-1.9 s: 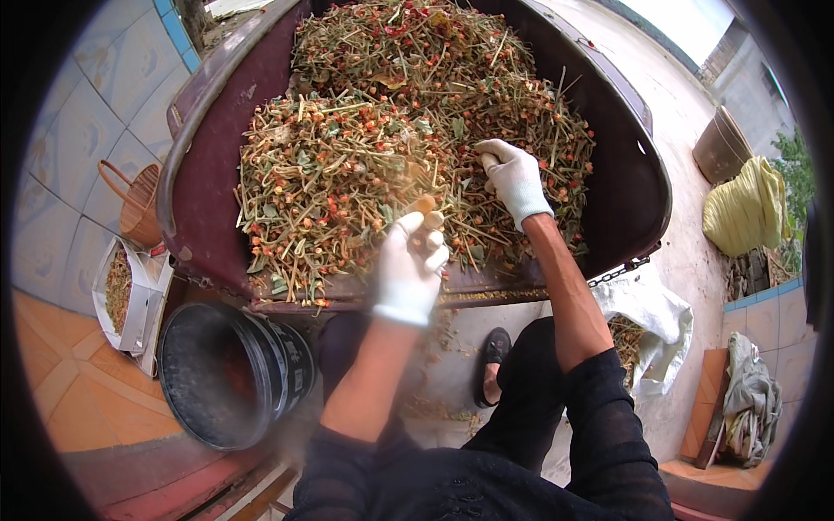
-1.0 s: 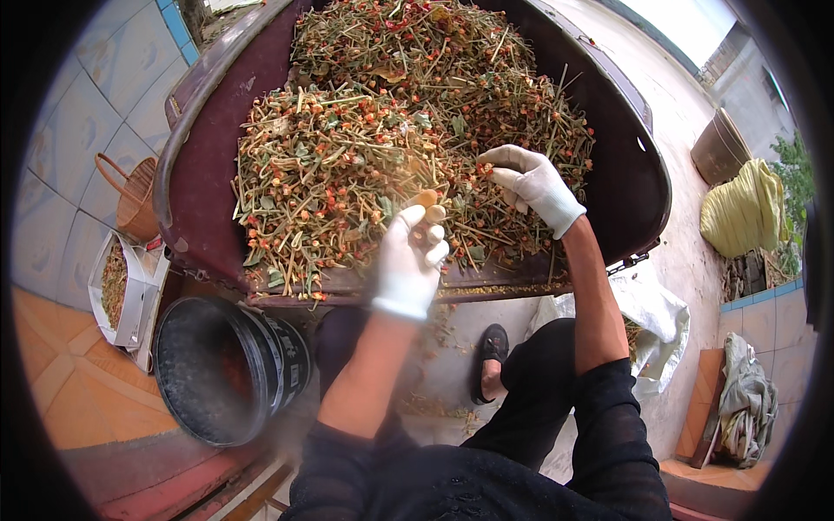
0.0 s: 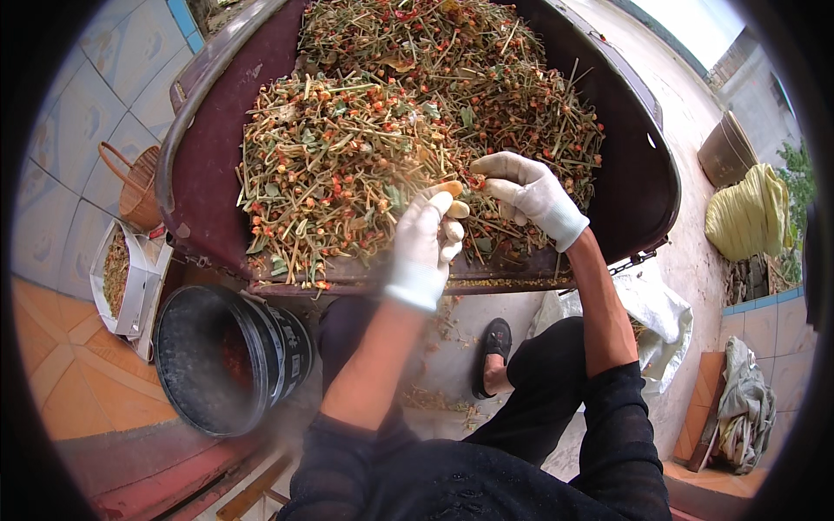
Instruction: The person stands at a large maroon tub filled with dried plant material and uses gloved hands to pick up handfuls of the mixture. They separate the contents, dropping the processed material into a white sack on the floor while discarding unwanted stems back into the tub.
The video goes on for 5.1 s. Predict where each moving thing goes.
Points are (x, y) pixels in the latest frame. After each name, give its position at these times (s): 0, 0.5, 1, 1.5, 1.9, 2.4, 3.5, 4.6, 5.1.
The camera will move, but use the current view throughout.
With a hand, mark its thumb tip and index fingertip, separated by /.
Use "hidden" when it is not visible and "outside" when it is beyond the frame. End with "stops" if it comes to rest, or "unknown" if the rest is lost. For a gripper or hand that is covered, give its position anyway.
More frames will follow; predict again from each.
dried sprig with red berries: hidden hidden hidden hidden hidden hidden (485, 196) (471, 185) (467, 190)
left hand: (443, 194)/(452, 187) (445, 196)/(452, 188) (465, 199)/(464, 195) (475, 197)/(468, 193) (456, 197)/(457, 197) (415, 185)/(423, 176) (418, 190)/(431, 181) (418, 191)/(432, 182) (455, 197)/(464, 198)
right hand: (490, 184)/(476, 170) (489, 187)/(475, 172) (491, 191)/(469, 180) (484, 194)/(467, 177) (480, 197)/(462, 173) (513, 178)/(510, 174) (496, 202)/(494, 193) (482, 183)/(478, 175) (477, 189)/(470, 188)

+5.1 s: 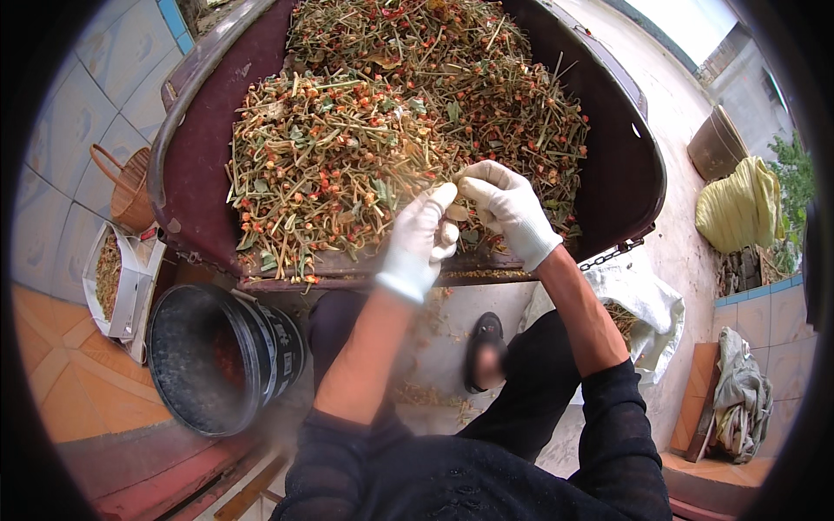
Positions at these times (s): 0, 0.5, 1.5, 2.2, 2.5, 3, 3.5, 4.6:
dried sprig with red berries: (455, 182) (453, 185) (461, 198) (452, 187) (478, 171) hidden hidden hidden
left hand: (443, 190)/(452, 191) (443, 191)/(454, 196) (449, 194)/(452, 200) (426, 189)/(439, 192) (432, 189)/(451, 185) (410, 181)/(423, 179) (384, 179)/(392, 167) (395, 185)/(407, 176)
right hand: (464, 182)/(458, 181) (464, 186)/(455, 180) (472, 184)/(467, 189) (467, 172)/(461, 175) (490, 169)/(480, 168) (522, 229)/(521, 189) (487, 187)/(461, 137) (441, 97)/(432, 89)

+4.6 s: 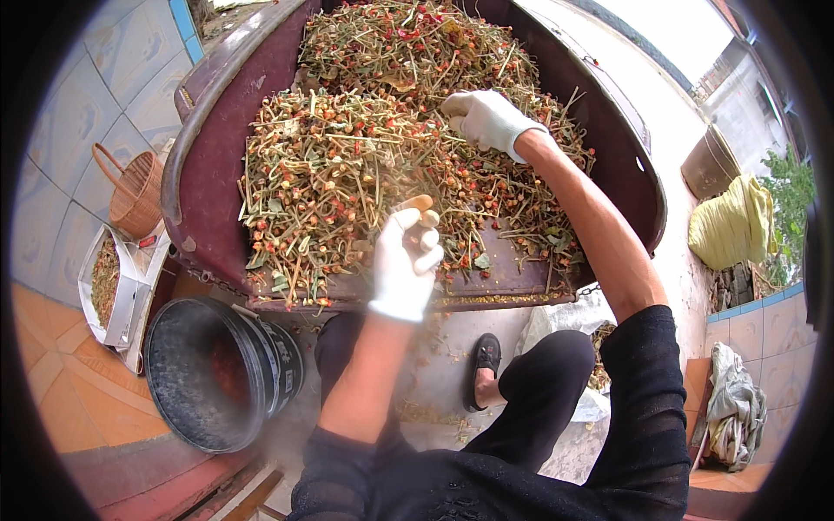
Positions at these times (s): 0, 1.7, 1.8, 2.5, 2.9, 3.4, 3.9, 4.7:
left hand: (411, 211)/(423, 203) (426, 210)/(440, 208) stops
right hand: (456, 123)/(447, 114) (490, 182)/(488, 171) (487, 185)/(486, 178) (477, 182)/(472, 175) (523, 174)/(524, 163) (504, 193)/(492, 193) (489, 195)/(471, 186) (515, 189)/(505, 171)

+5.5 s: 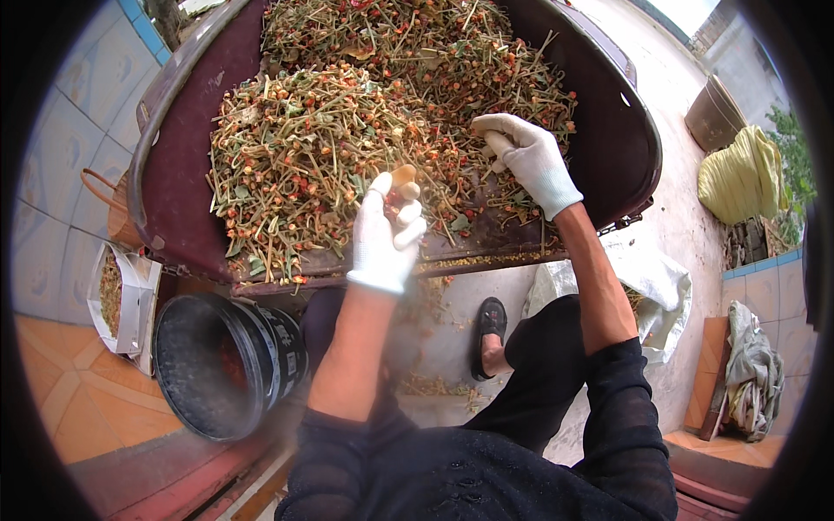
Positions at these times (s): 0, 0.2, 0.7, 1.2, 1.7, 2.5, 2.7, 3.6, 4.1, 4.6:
dried sprig with red berries: hidden hidden hidden hidden (438, 141) (424, 179) (431, 179) (451, 138) hidden hidden
left hand: (382, 175)/(406, 173) (391, 179)/(408, 173) (395, 180)/(411, 172) (399, 181)/(414, 175) (403, 176)/(415, 169) (424, 180)/(427, 182) (434, 181)/(438, 186) (405, 167)/(415, 182) (407, 182)/(413, 168) (402, 176)/(413, 170)
right hand: (486, 137)/(475, 124) (487, 161)/(482, 154) (471, 185)/(464, 175) (444, 134)/(440, 127) (446, 146)/(444, 145) (443, 193)/(427, 171) (446, 191)/(434, 171) (469, 134)/(448, 129) (439, 127)/(429, 113) (442, 139)/(440, 131)

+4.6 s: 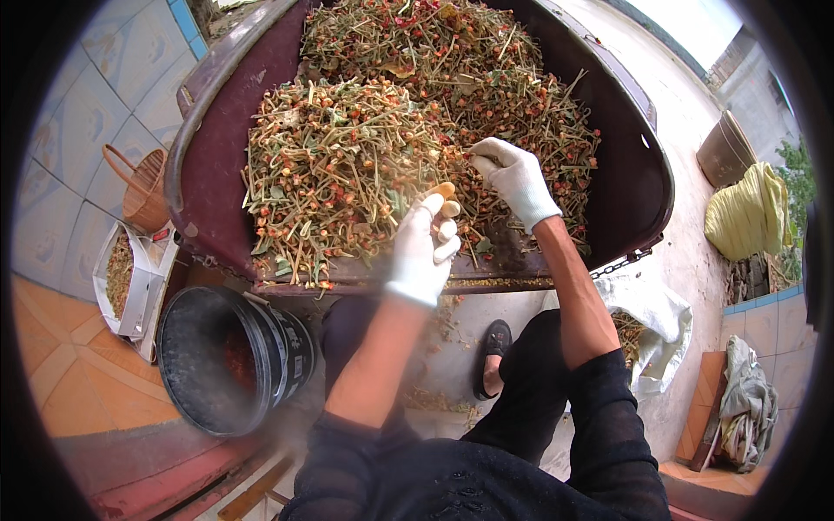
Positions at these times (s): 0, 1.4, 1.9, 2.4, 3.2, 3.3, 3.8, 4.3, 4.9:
dried sprig with red berries: (468, 156) (461, 196) (465, 200) (477, 199) (461, 191) (457, 185) hidden hidden hidden
left hand: (434, 195)/(445, 191) (451, 197)/(450, 198) (447, 199)/(451, 199) (474, 202)/(472, 190) (425, 193)/(433, 195) (425, 194)/(434, 192) (426, 198)/(441, 185) (428, 200)/(441, 187) (434, 203)/(445, 191)
right hand: (473, 163)/(471, 155) (472, 202)/(468, 196) (474, 195)/(469, 199) (487, 201)/(482, 202) (469, 199)/(471, 189) (470, 199)/(469, 185) (463, 144)/(457, 138) (460, 148)/(458, 143) (462, 148)/(457, 145)

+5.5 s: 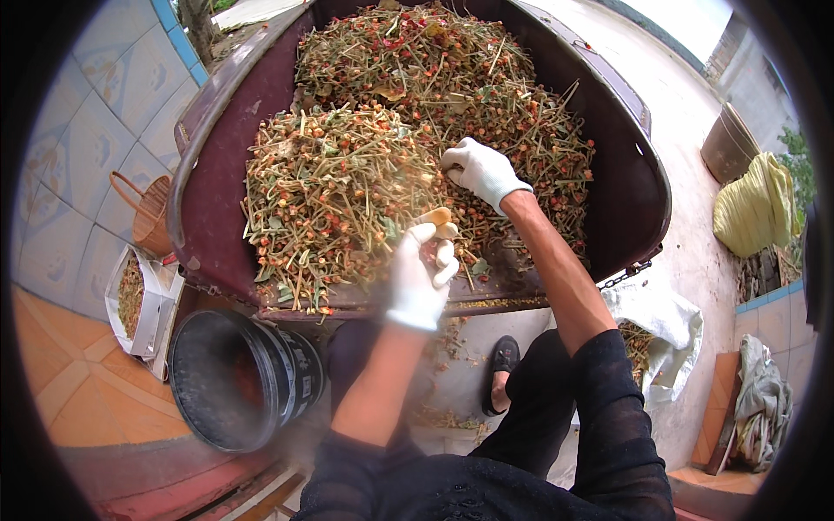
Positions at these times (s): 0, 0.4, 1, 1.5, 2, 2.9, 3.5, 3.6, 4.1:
dried sprig with red berries: hidden hidden hidden hidden (455, 158) (456, 213) hidden hidden hidden
right hand: (452, 171)/(445, 166) (457, 168)/(450, 160) (471, 168)/(465, 167) (473, 164)/(468, 158) (460, 161)/(458, 155) (469, 209)/(457, 211) (490, 208)/(491, 176) (484, 197)/(487, 173) (502, 160)/(499, 156)

